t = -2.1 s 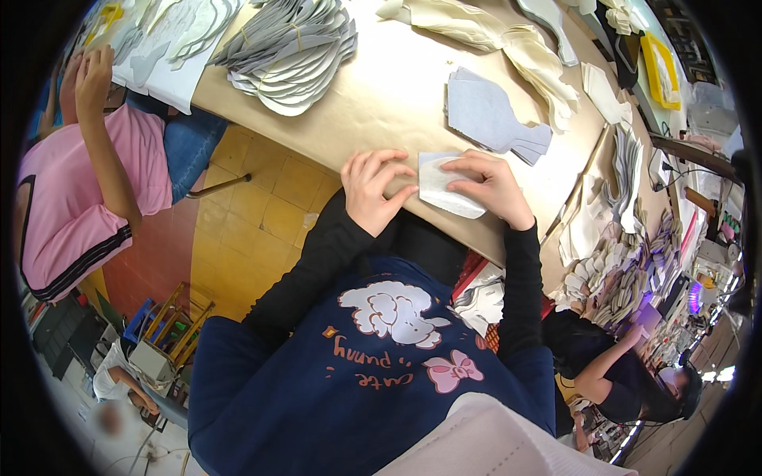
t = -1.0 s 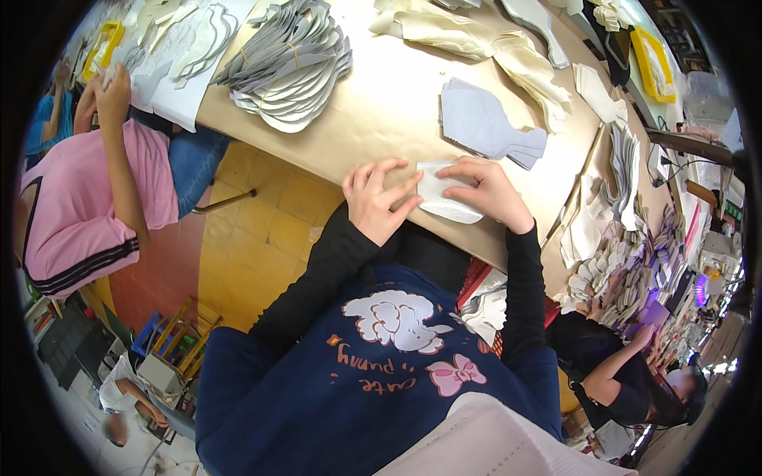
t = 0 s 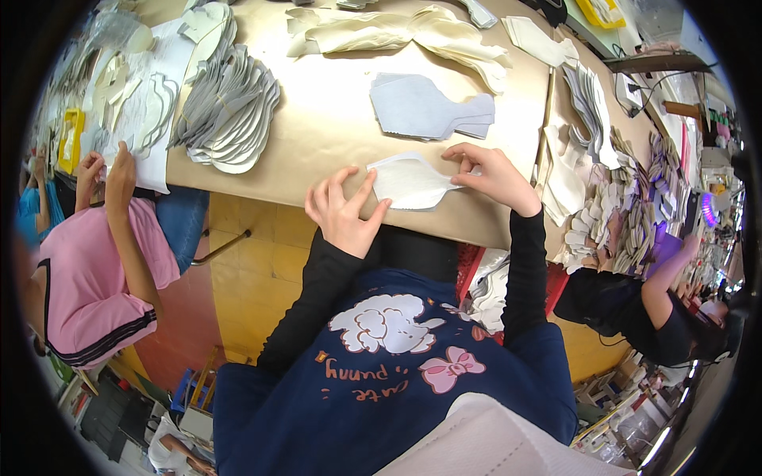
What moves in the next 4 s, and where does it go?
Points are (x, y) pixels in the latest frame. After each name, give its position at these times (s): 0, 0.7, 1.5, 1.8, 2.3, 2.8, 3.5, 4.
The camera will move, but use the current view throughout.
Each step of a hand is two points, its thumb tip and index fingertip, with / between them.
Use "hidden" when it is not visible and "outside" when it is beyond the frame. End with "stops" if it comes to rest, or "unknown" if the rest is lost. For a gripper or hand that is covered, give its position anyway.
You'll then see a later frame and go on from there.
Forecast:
white fabric lining piece: (412, 182) (414, 183) (417, 176) (413, 176) (308, 163) (302, 173) stops
gray shoe upper piece: (408, 156) (407, 160) (410, 155) (409, 156) (301, 144) stops
white fabric lining piece: hidden hidden hidden hidden hidden (441, 29) (524, 44) (492, 101)
gray shoe upper piece: (417, 106) (417, 106) (417, 106) (417, 106) (417, 106) (423, 104) (468, 174) (441, 189)
left hand: (381, 200)/(374, 174) (416, 208)/(432, 183) (416, 204)/(433, 177) (418, 206)/(431, 178) (316, 177)/(317, 164) (417, 127)/(422, 99) (427, 187)/(444, 172) (473, 137)/(467, 80)
right hand: (456, 179)/(446, 156) (478, 176)/(477, 148) (463, 198)/(463, 165) (495, 181)/(505, 157) (455, 38)/(456, 31) (454, 48)/(458, 46) (555, 46)/(548, 42) (520, 116)/(516, 107)

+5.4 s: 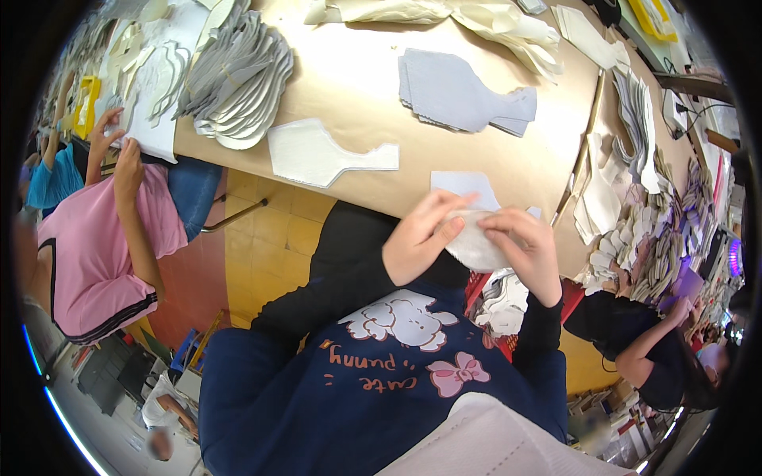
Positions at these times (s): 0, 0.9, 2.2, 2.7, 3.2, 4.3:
white fabric lining piece: (474, 242) (461, 208) (464, 208) (463, 206) (470, 203) (469, 197)
gray shoe upper piece: (466, 190) (466, 190) (466, 190) (461, 174) (470, 174) (474, 175)
left hand: (464, 222)/(473, 199) (422, 209)/(418, 180) (427, 205)/(427, 183) (431, 204)/(438, 184) (429, 205)/(434, 184) (464, 234)/(497, 225)
right hand: (490, 237)/(481, 225) (469, 212)/(462, 192) (471, 211)/(463, 192) (470, 209)/(462, 191) (507, 220)/(504, 209) (528, 224)/(538, 205)

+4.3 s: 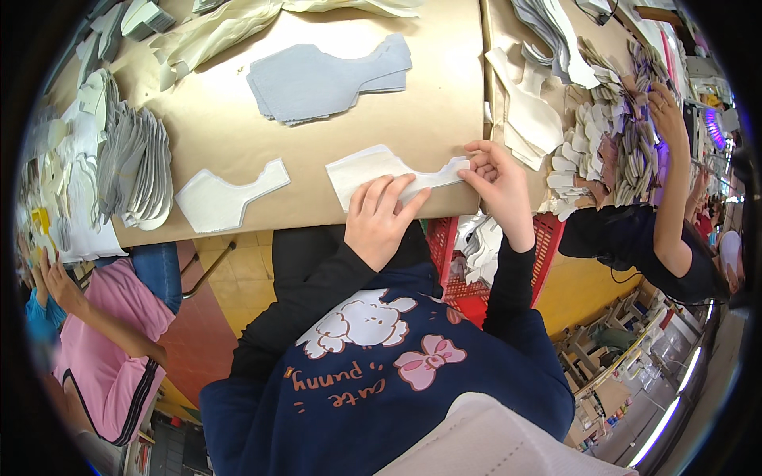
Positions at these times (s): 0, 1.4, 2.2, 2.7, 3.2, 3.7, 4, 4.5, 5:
white fabric lining piece: (374, 176) (367, 188) (211, 211) (221, 194) (207, 208) stops
gray shoe upper piece: (374, 150) (369, 152) (187, 190) (208, 172) stops
white fabric lining piece: hidden hidden hidden hidden hidden (553, 61) (462, 143) (429, 146) (418, 171)
gray shoe upper piece: (310, 83) (310, 83) (310, 83) (310, 83) (310, 83) (317, 78) (336, 90) (372, 185) (348, 156)
left hand: (397, 210)/(426, 189) (371, 203)/(358, 156) (245, 191)/(222, 166) (247, 179)/(232, 151) (277, 177)/(271, 150) (322, 117)/(328, 84) (296, 124)/(308, 103) (388, 208)/(393, 185) (377, 195)/(381, 189)
right hand: (462, 173)/(465, 149) (419, 146)/(422, 110) (403, 155)/(402, 124) (376, 173)/(361, 148) outside (495, 123)/(493, 115) (441, 179)/(435, 162) (457, 140)/(448, 115) (421, 190)/(416, 159)

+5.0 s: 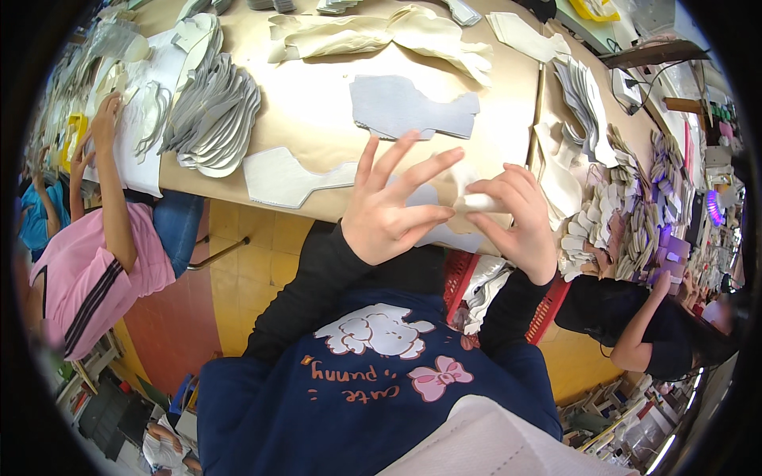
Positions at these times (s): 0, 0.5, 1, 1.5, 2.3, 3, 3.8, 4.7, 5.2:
white fabric lining piece: (472, 200) (414, 219) (417, 223) (409, 214) (408, 214) (408, 213) (409, 213) (407, 210) (405, 231)
gray shoe upper piece: (429, 217) (429, 217) (429, 217) (429, 217) (429, 217) (429, 217) (429, 217) (410, 179) (401, 199)
curled cream fabric piece: hidden (565, 143) (506, 140) stops
left hand: (433, 212)/(440, 206) (396, 205)/(406, 176) (398, 232)/(402, 196) (373, 214)/(374, 196) (373, 214)/(371, 197) (376, 213)/(372, 201) (377, 211)/(379, 198) (374, 209)/(391, 177) (365, 195)/(392, 180)
right hand: (469, 217)/(473, 190) (556, 147)/(573, 135) (432, 220)/(420, 200) (414, 215)/(408, 190) (412, 212)/(406, 188) (410, 211)/(407, 186) (412, 211)/(408, 190) (421, 216)/(428, 180) (423, 230)/(420, 220)

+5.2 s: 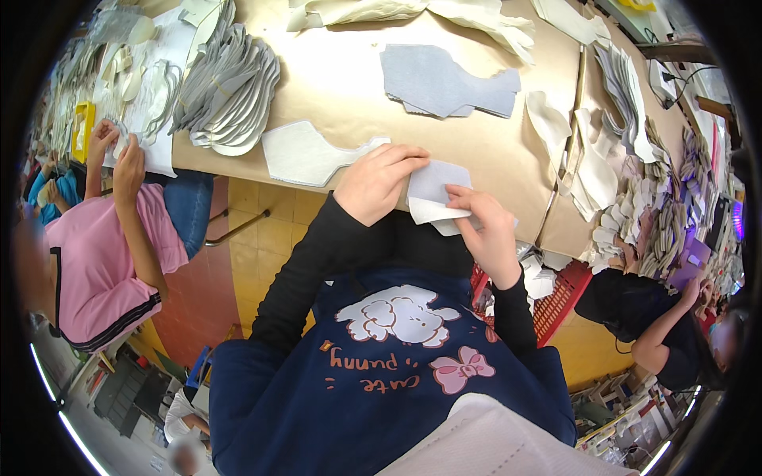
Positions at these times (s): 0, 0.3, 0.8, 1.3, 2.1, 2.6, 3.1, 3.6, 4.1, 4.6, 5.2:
white fabric lining piece: (437, 213) (459, 254) (446, 217) (440, 202) (441, 201) (441, 199) (441, 197) (441, 197) (441, 198) (439, 196) (433, 195)
gray shoe upper piece: (438, 182) (445, 194) (435, 168) (435, 168) (435, 168) (435, 168) (435, 168) (435, 164) (436, 165) (437, 165) (451, 166)
left hand: (396, 173)/(425, 158) (401, 178)/(427, 160) (413, 208)/(424, 182) (398, 195)/(402, 162) (395, 195)/(399, 175) (395, 190)/(399, 171) (409, 197)/(415, 178) (414, 197)/(418, 172) (415, 196)/(418, 169) (404, 188)/(416, 167) (411, 194)/(416, 174)
right hand: (456, 213)/(454, 202) (473, 242)/(469, 229) (453, 212)/(453, 190) (440, 207)/(434, 182) (441, 203)/(435, 180) unknown

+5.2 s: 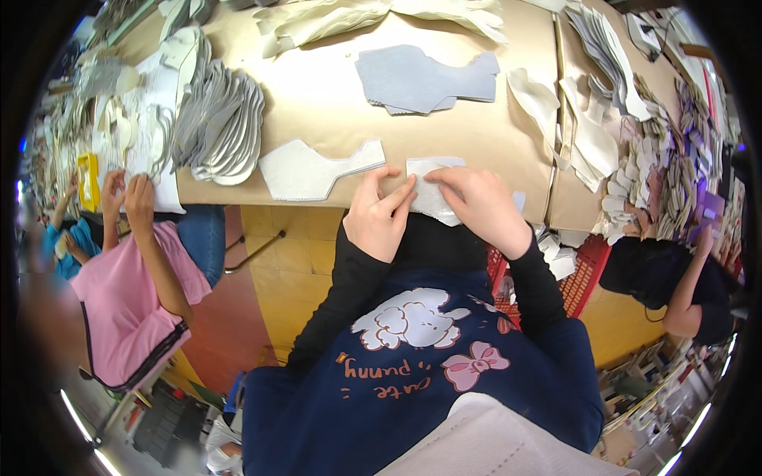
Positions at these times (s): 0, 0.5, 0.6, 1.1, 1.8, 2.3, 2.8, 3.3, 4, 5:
left hand: (411, 194)/(413, 174) (405, 193)/(409, 178) (404, 195)/(410, 179) (454, 207)/(458, 172) (455, 219)/(478, 204) (472, 220)/(506, 200) (475, 215)/(508, 193) (455, 223)/(484, 203) (423, 209)/(448, 180) (431, 209)/(449, 186)
right hand: (443, 190)/(434, 180) (481, 200)/(476, 196) (480, 199)/(475, 197) (494, 198)/(494, 187) (503, 199)/(504, 174) (528, 220)/(533, 194) (509, 230)/(515, 201) (487, 239)/(493, 204) (460, 233)/(472, 193) (452, 213)/(460, 175)

